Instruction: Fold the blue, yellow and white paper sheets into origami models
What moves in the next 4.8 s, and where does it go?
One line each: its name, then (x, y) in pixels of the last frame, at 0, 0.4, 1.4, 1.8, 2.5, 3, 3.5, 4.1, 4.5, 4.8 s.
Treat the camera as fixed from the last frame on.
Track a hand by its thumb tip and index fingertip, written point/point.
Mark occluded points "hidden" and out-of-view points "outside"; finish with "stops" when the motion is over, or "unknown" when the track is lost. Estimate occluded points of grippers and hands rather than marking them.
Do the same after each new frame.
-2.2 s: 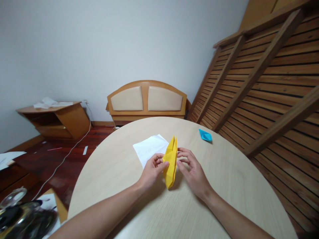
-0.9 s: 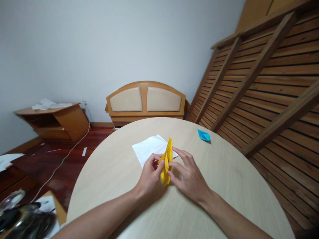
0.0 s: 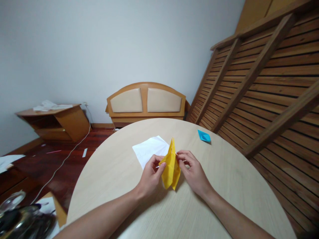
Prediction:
yellow paper sheet: (170, 165) (169, 161) (167, 157) (165, 159) (166, 160) (174, 158) (176, 154) (175, 156) (168, 135) (153, 143)
left hand: (167, 161)/(166, 164) (167, 163)/(166, 167) (162, 159)/(162, 159) (156, 155)/(159, 153) (147, 147)/(149, 144) (146, 145)/(152, 142) (158, 154)/(157, 154) (157, 151)/(154, 154) (149, 146)/(145, 143) (141, 152)/(143, 154)
right hand: (179, 158)/(175, 160) (175, 159)/(174, 167) (173, 163)/(171, 161) (179, 165)/(179, 166) (187, 160)/(182, 154) (195, 151)/(190, 144) (195, 145)/(194, 142) (194, 144)/(194, 144) (187, 136)/(188, 135) (172, 139)/(171, 140)

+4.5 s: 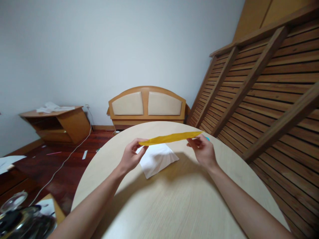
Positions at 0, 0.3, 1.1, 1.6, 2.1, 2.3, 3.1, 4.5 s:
yellow paper sheet: (169, 138) (153, 144) (154, 155) (155, 152) stops
blue origami paper: (208, 139) (208, 139) (208, 139) (208, 139) (197, 140) (173, 146) (164, 167) (164, 169)
left hand: (150, 149)/(147, 146) (142, 155)/(144, 156) (152, 163)/(152, 150) (153, 166)/(153, 152) (153, 154)/(154, 147) (158, 156)/(153, 143) (166, 165)/(166, 161) (166, 166)/(167, 165)
right hand: (187, 139)/(188, 138) (173, 142)/(171, 143) (149, 149)/(147, 145) (181, 144)/(181, 140) (201, 143)/(200, 141) (183, 147)/(181, 144) (169, 173)/(169, 171) (169, 174)/(168, 174)

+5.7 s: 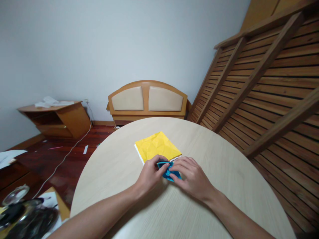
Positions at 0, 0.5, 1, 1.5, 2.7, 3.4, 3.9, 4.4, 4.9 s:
blue origami paper: (170, 171) (170, 172) (170, 174) (170, 173) (171, 167) (175, 165) (169, 164) (168, 158) (171, 158)
left hand: (169, 164)/(169, 163) (171, 166)/(170, 164) (171, 169)/(171, 165) (171, 167)/(171, 165) (172, 167)/(172, 163) (167, 166)/(171, 163) (164, 160)/(162, 167) (163, 158)/(161, 165) (165, 160)/(166, 168)
right hand: (171, 174)/(170, 172) (170, 177)/(171, 174) (171, 178)/(172, 174) (175, 173)/(173, 171) (174, 165)/(172, 165) (183, 158)/(182, 158) (176, 167)/(175, 164) (169, 171)/(170, 172) (171, 167)/(170, 168)

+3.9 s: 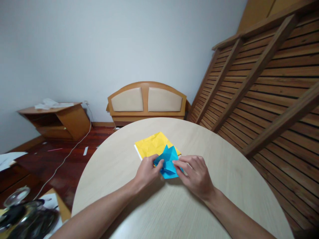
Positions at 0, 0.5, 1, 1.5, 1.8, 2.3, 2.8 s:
blue origami paper: (168, 163) (167, 157) (170, 158) (166, 160) (166, 158) (172, 172) (171, 171)
left hand: (163, 159)/(161, 166) (162, 158)/(160, 165) (164, 159)/(165, 167) (156, 152)/(158, 160) (158, 151)/(157, 162) (165, 161)/(172, 158) (162, 159)/(166, 163)
right hand: (175, 165)/(174, 163) (169, 170)/(169, 171) (170, 166)/(170, 167) (173, 176)/(170, 177) (173, 179)/(169, 176) (176, 168)/(173, 165) (174, 171)/(169, 167)

